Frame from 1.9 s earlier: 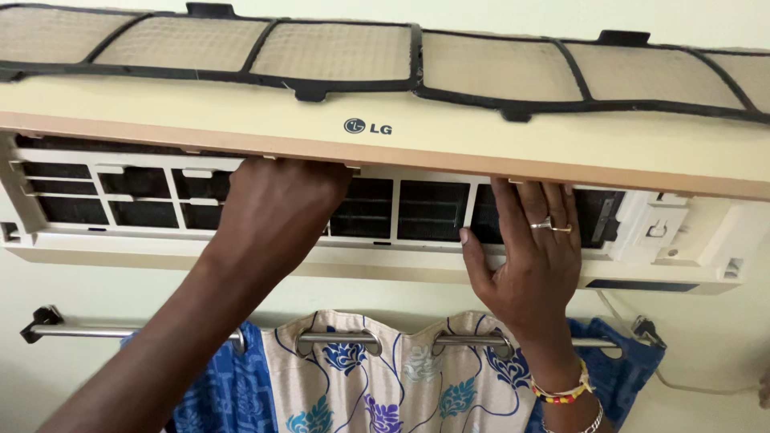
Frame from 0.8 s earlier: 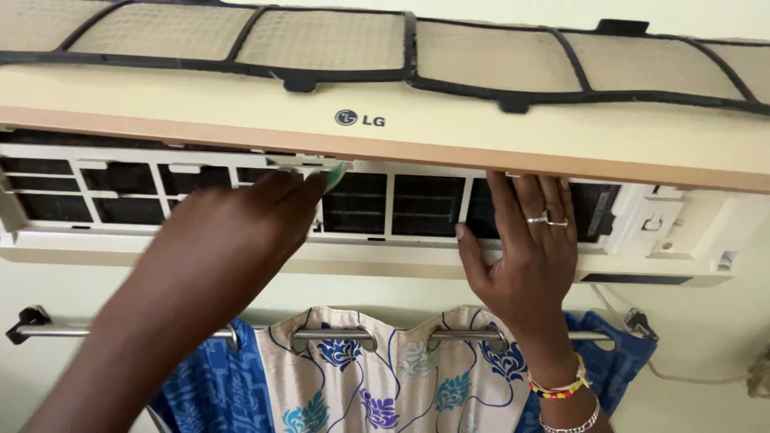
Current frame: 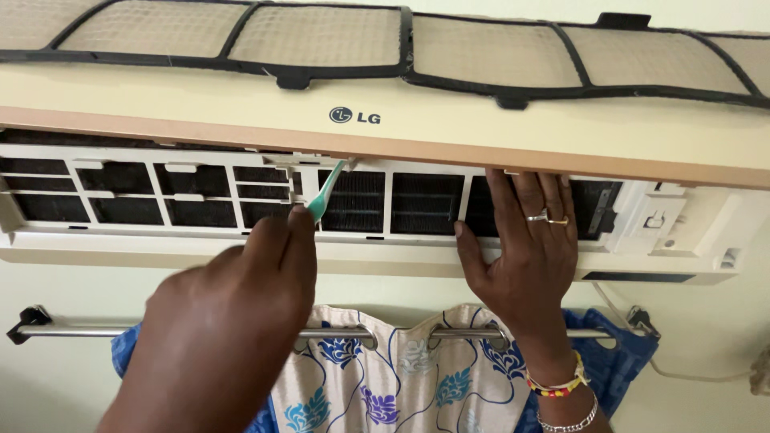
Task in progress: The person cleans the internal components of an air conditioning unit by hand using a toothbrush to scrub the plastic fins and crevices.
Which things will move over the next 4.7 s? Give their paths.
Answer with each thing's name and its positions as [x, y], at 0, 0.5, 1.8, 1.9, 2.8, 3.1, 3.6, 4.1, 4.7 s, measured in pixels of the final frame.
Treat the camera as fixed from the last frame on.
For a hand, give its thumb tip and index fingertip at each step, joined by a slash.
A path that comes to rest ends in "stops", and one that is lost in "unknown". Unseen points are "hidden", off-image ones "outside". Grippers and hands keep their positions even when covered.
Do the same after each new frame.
left hand: [266, 270]/[292, 210] [322, 183]/[331, 198] [319, 192]/[319, 178] [308, 198]/[314, 180] [285, 232]/[308, 198] [303, 176]/[322, 150] [288, 157]/[312, 146] [290, 157]/[324, 146] [334, 161]/[362, 133]

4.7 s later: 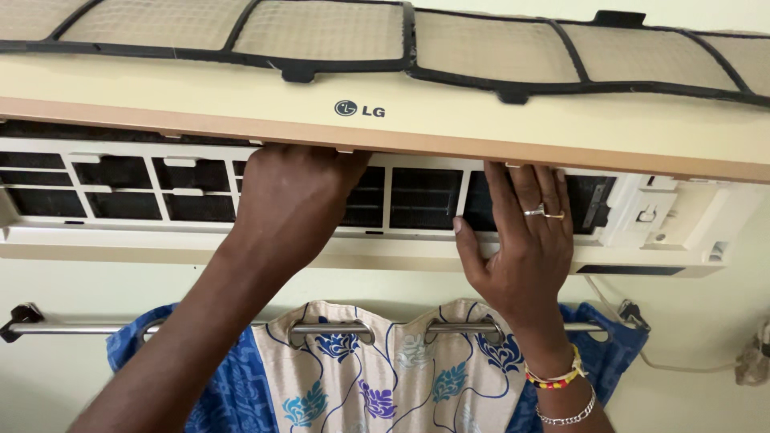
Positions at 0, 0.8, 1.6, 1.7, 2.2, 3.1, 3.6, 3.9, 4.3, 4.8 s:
green and white toothbrush: hidden hidden hidden hidden [426, 158] [433, 157] hidden hidden hidden [406, 161]
left hand: [336, 154]/[364, 127] [338, 160]/[369, 146] [394, 180]/[416, 140] [395, 183]/[413, 139] [372, 167]/[415, 146] [389, 182]/[414, 140] [380, 178]/[397, 141] [399, 161]/[406, 150] [361, 202]/[377, 174] [353, 199]/[382, 165]

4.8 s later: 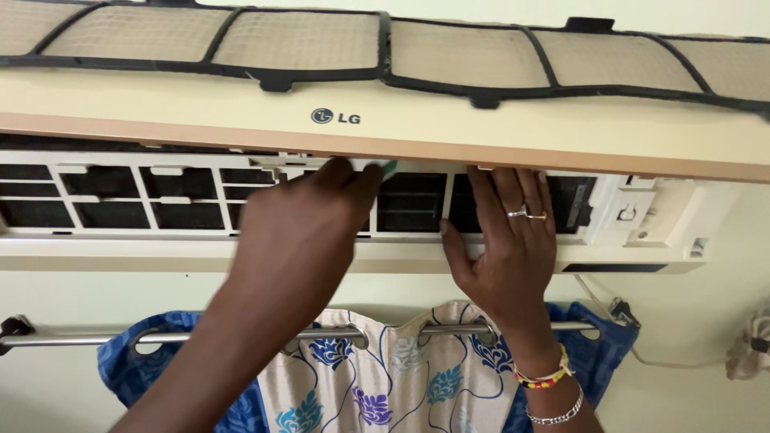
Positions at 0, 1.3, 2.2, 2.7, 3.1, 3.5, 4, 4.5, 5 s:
green and white toothbrush: [386, 171] hidden [375, 170] [355, 181] [381, 250] [451, 299] [462, 163] [461, 149] [460, 133]
left hand: [335, 209]/[363, 175] [348, 164]/[368, 151] [326, 188]/[364, 166] [320, 194]/[347, 179] [368, 277]/[368, 278] [416, 316]/[430, 320] [286, 164]/[239, 116] [284, 160]/[265, 122] [284, 162]/[268, 124]
right hand: [447, 220]/[474, 167] [449, 221]/[476, 169] [448, 222]/[475, 169] [449, 222]/[477, 165] [464, 242]/[483, 196] [417, 323]/[409, 289] [506, 174]/[483, 153] [456, 123]/[459, 120] [460, 134]/[457, 125]

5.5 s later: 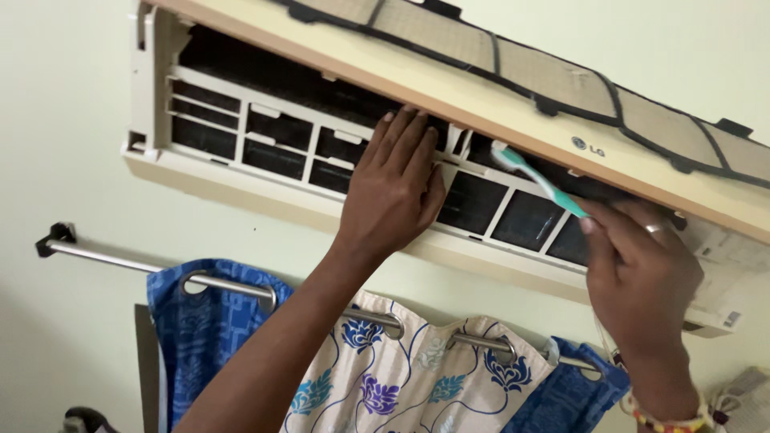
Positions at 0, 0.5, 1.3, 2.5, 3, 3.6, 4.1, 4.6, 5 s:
green and white toothbrush: [563, 200] [460, 152] [441, 135] [442, 135] [439, 172] [441, 171] [448, 146] [446, 128] [454, 137]
left hand: [429, 165]/[424, 132] [365, 146]/[350, 106] [361, 148]/[350, 107] [357, 148]/[348, 103] [351, 141]/[341, 99] stops
right hand: [591, 216]/[585, 196] [464, 184]/[472, 161] [446, 158]/[452, 135] [460, 159]/[451, 139] [459, 194]/[443, 167] [460, 190]/[451, 161] [467, 167]/[459, 147] [456, 150]/[458, 134] [468, 157]/[465, 140]

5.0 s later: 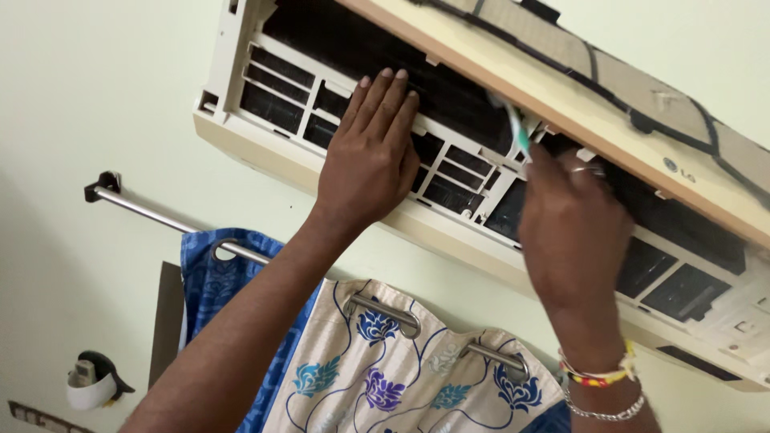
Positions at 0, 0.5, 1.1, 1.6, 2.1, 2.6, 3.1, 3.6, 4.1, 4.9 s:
green and white toothbrush: [523, 142] [504, 179] [498, 175] [510, 142] [498, 123] [480, 160] [503, 142] [508, 143] [475, 115] [468, 101]
left hand: [407, 137]/[409, 89] [404, 136]/[404, 88] [406, 136]/[406, 90] [405, 140]/[406, 92] [400, 136]/[404, 86] [396, 130]/[389, 78] [395, 131]/[394, 87] [396, 139]/[393, 90] [394, 133]/[386, 86] [391, 133]/[387, 90]
right hand: [535, 164]/[534, 147] [516, 201]/[514, 165] [509, 203]/[507, 178] [526, 173]/[520, 149] [508, 141]/[507, 121] [497, 184]/[491, 156] [513, 167]/[510, 146] [521, 175]/[511, 150] [484, 135]/[489, 116] [474, 126]/[475, 104]

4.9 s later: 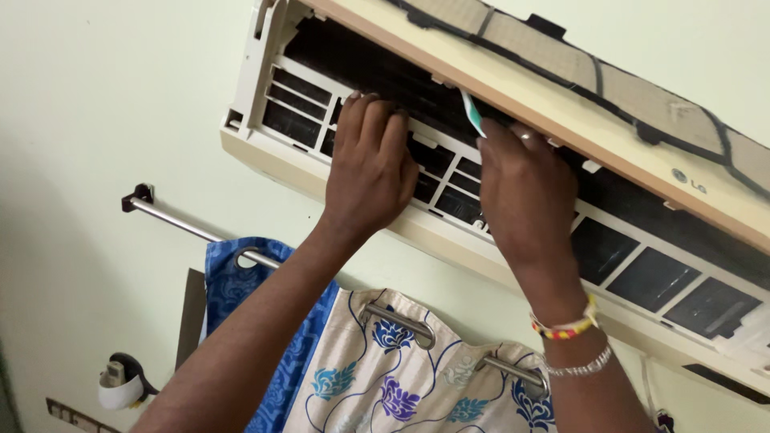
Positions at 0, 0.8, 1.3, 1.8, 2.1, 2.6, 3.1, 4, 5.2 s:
green and white toothbrush: [476, 121] [473, 144] [474, 115] [472, 114] [469, 126] [456, 152] [478, 149] [488, 122] [475, 106]
left hand: [405, 151]/[401, 112] [398, 154]/[386, 94] [387, 136]/[341, 67] [396, 134]/[344, 59] stops
right hand: [483, 145]/[483, 124] [482, 178]/[478, 155] [481, 140]/[479, 121] [482, 132]/[481, 110] [482, 152]/[478, 131] [476, 171]/[466, 145] [496, 170]/[494, 147] [502, 148]/[496, 135] [482, 125]/[481, 109]

